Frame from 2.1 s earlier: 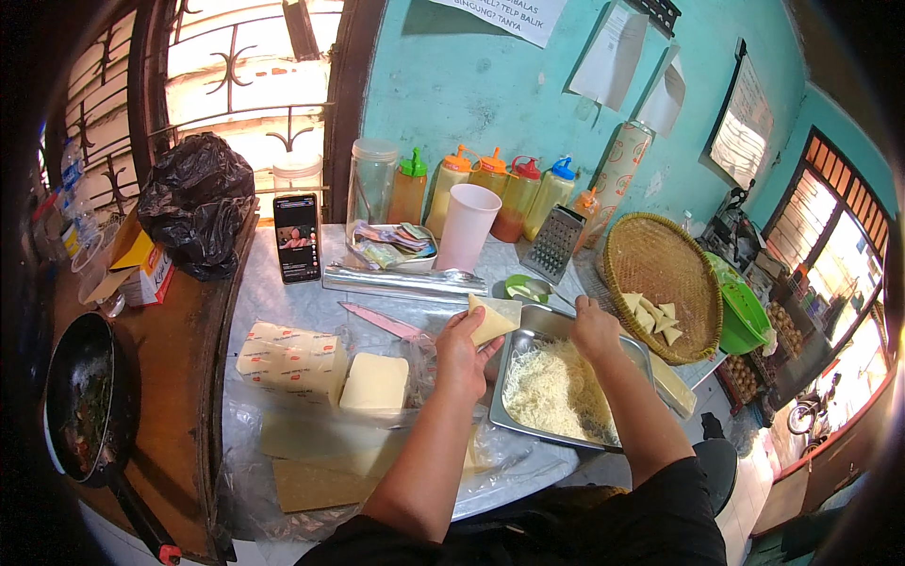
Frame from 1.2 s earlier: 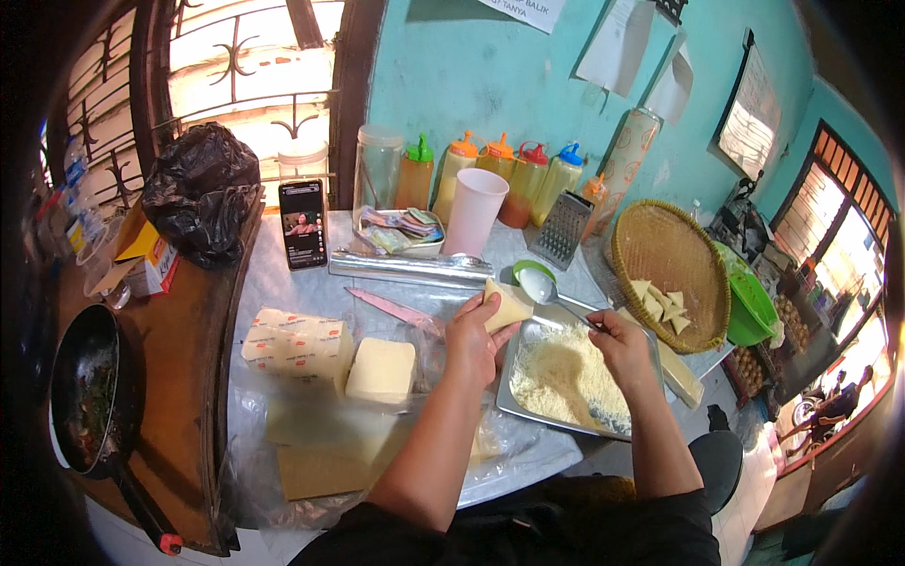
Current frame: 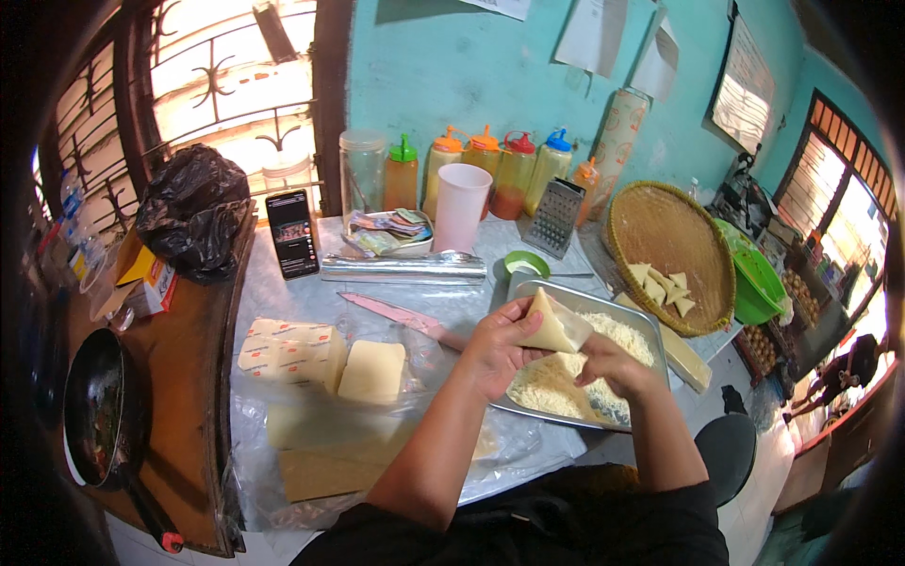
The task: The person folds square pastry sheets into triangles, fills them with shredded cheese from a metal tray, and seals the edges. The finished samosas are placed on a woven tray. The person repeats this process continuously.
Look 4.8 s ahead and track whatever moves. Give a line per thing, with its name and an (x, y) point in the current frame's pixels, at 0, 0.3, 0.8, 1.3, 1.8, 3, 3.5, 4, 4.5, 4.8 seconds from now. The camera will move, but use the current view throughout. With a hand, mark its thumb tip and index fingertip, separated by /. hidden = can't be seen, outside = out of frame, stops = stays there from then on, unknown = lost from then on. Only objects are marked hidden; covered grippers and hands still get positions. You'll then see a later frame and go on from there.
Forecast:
folded triangular samosa: (552, 325) (586, 361) (592, 375) (597, 390) hidden hidden hidden hidden hidden hidden
pastry sheet wrapper: (342, 471) (342, 471) (342, 471) (342, 471) (342, 471) (521, 396) (464, 361) (527, 433) (616, 422) (613, 414)
left hand: (539, 312)/(547, 299) (590, 352)/(583, 326) (569, 351)/(590, 355) (592, 390)/(585, 379) (498, 377)/(496, 358) (511, 388)/(520, 357) (365, 279)/(379, 264) (540, 394)/(547, 355) (613, 429)/(618, 390) (610, 412)/(614, 386)
right hand: (575, 377)/(552, 320) (577, 388)/(596, 333) (598, 394)/(610, 356) (604, 401)/(592, 357) (671, 355)/(669, 323) (535, 484)/(513, 443) (570, 436)/(553, 419) (605, 453)/(596, 428) (661, 421)/(660, 389) (654, 420)/(653, 388)

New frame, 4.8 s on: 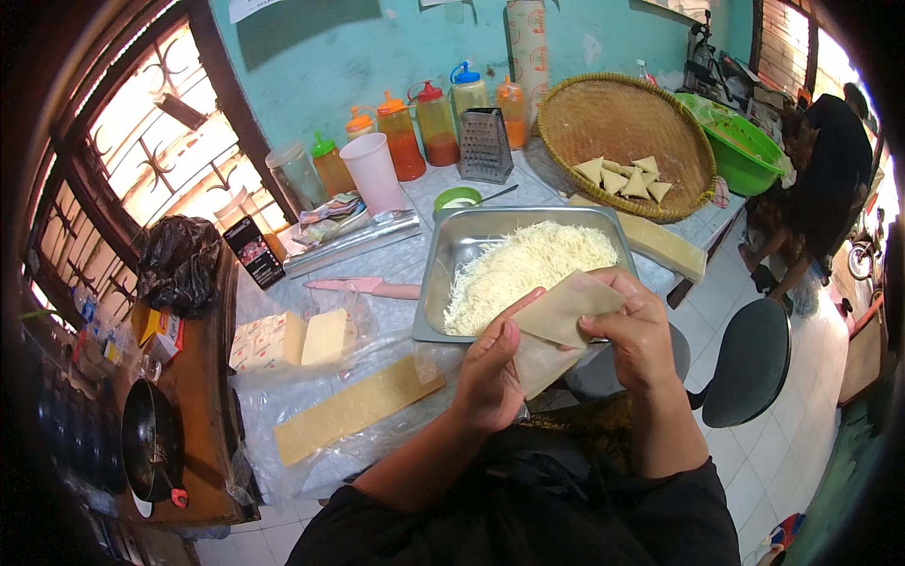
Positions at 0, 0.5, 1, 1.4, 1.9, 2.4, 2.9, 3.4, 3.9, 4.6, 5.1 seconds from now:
pastry sheet wrapper: (557, 325) (512, 351) (485, 339) (499, 344) (516, 377) (452, 228) (481, 256) (498, 261) (508, 266) (482, 284) (447, 265)
left hand: (509, 322)/(540, 293) (472, 305)/(524, 296) (439, 298)/(480, 278) (443, 314)/(492, 292) (526, 403)/(551, 372) (472, 256)/(467, 216) (492, 287)/(481, 241) (503, 294)/(492, 244) (504, 298)/(499, 244) (497, 304)/(491, 252) (477, 290)/(472, 255)
right hand: (587, 323)/(575, 285) (538, 373)/(532, 360) (528, 387)/(521, 362) (538, 342)/(527, 280) (538, 359)/(515, 328) (524, 323)/(510, 319) (569, 315)/(565, 304) (566, 293)/(551, 283) (578, 245)/(558, 238) (491, 264)/(480, 250) (514, 239)/(509, 230)

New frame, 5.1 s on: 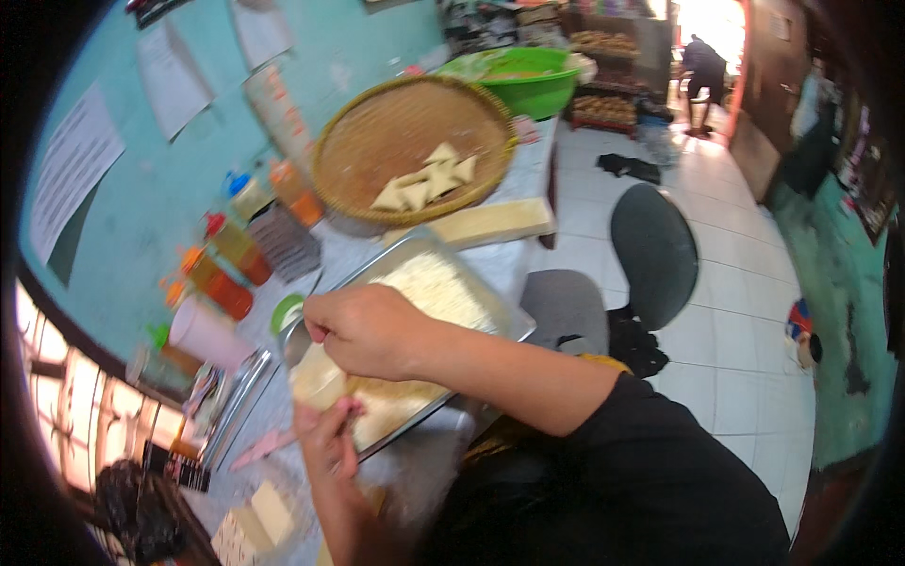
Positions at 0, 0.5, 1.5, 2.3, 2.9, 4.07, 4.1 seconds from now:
pastry sheet wrapper: (318, 379) (312, 376) (334, 373) (343, 388) (327, 369) (346, 384) (346, 383)
left hand: (344, 400)/(321, 368) (333, 400)/(312, 366) (367, 400)/(340, 357) (369, 390)/(349, 358) (348, 392)/(326, 356) (370, 397)/(355, 362) (370, 397)/(355, 362)
right hand: (336, 338)/(328, 331) (403, 391)/(399, 386) (405, 346)/(405, 342) (344, 374)/(332, 372) (428, 383)/(426, 379) (348, 368)/(334, 365) (348, 359)/(332, 357)

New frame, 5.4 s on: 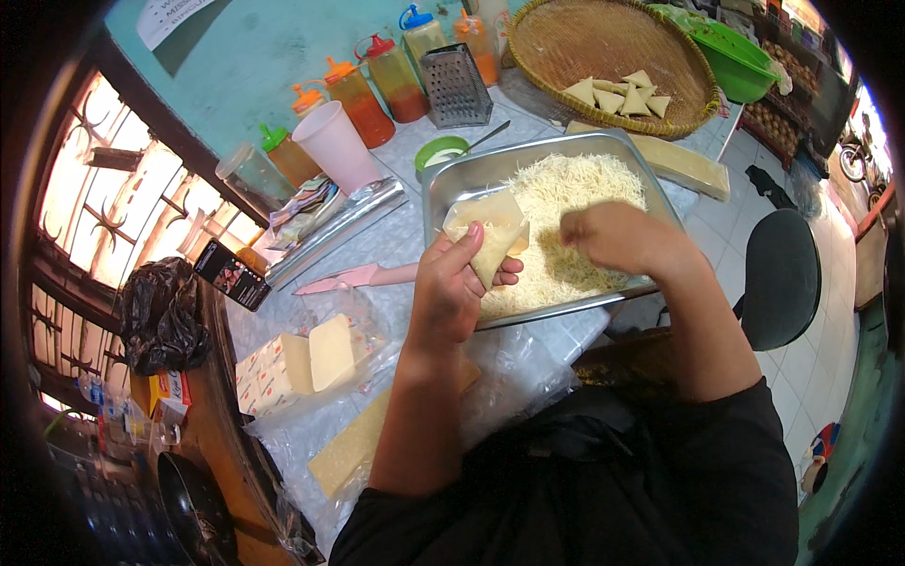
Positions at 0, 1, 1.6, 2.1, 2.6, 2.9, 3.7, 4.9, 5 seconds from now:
pastry sheet wrapper: (486, 235) (520, 229) (514, 232) (514, 225) (499, 221) (502, 229) (530, 210) (583, 233) (587, 236)
left hand: (475, 223)/(495, 216) (531, 269)/(521, 204) (537, 262)/(528, 216) (536, 240)/(540, 224) (513, 220)/(525, 201) (517, 230)/(524, 210) (521, 214)/(536, 196) (555, 235)/(571, 220) (552, 234)/(571, 220)
right hand: (581, 247)/(577, 242) (580, 200)/(575, 183) (546, 215)/(527, 206) (546, 202)/(523, 182) (532, 216)/(504, 179) (528, 219)/(500, 182) (558, 259)/(515, 244) (585, 240)/(569, 199) (580, 246)/(565, 209)

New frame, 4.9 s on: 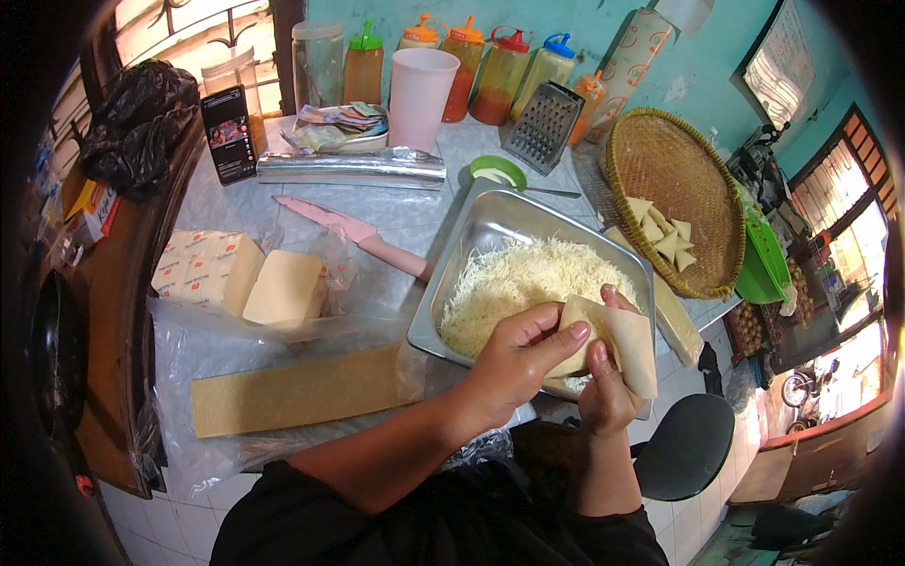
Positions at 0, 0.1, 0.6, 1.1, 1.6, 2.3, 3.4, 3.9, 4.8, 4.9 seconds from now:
pastry sheet wrapper: (601, 340) (603, 344) (597, 356) (598, 344) (612, 345) (577, 334) (542, 308) (549, 319) (578, 302) (579, 304)
left hand: (582, 328)/(597, 322) (578, 325)/(595, 321) (554, 303)/(581, 313) (544, 274)/(584, 302) (559, 275)/(594, 306) (574, 330)/(586, 347) (527, 283)/(542, 287) (535, 282)/(554, 287) (570, 310)/(583, 290) (570, 311)/(585, 294)
right hand: (600, 346)/(605, 303) (593, 349)/(598, 311) (569, 362)/(565, 323) (569, 359)/(573, 315) (587, 354)/(599, 309) (578, 342)/(555, 332) (541, 380)/(549, 348) (550, 362)/(560, 322) (596, 325)/(600, 301) (594, 327)/(599, 304)

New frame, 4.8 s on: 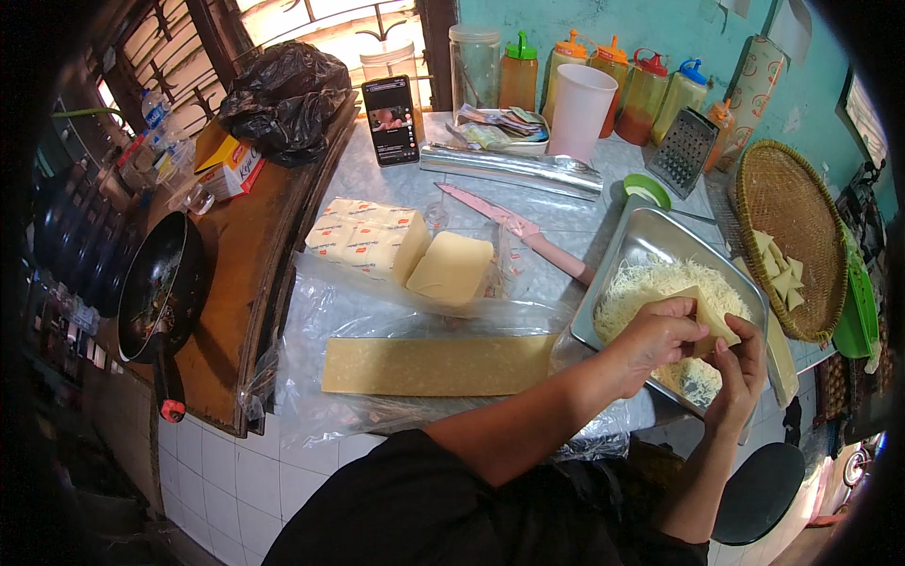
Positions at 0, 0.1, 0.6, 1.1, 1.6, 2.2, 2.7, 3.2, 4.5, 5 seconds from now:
pastry sheet wrapper: (710, 320) (710, 321) (712, 328) (696, 313) (699, 324) (692, 294) (720, 335) (706, 338) (640, 225) (614, 205)
left hand: (704, 324)/(715, 309) (705, 326)/(716, 313) (705, 327)/(718, 316) (698, 327)/(708, 317) (691, 307)/(710, 306) (685, 298)/(690, 278) (704, 338)/(705, 314) (698, 328)/(713, 321) (641, 216)/(643, 219) (601, 189)/(607, 192)
right hand: (721, 343)/(727, 322) (719, 345)/(725, 326) (726, 341)/(737, 327) (700, 351)/(715, 314) (690, 356)/(725, 304) (687, 374)/(687, 356) (739, 359)/(732, 321) (690, 366)/(711, 323) (690, 231)/(693, 228) (697, 232)/(693, 227)

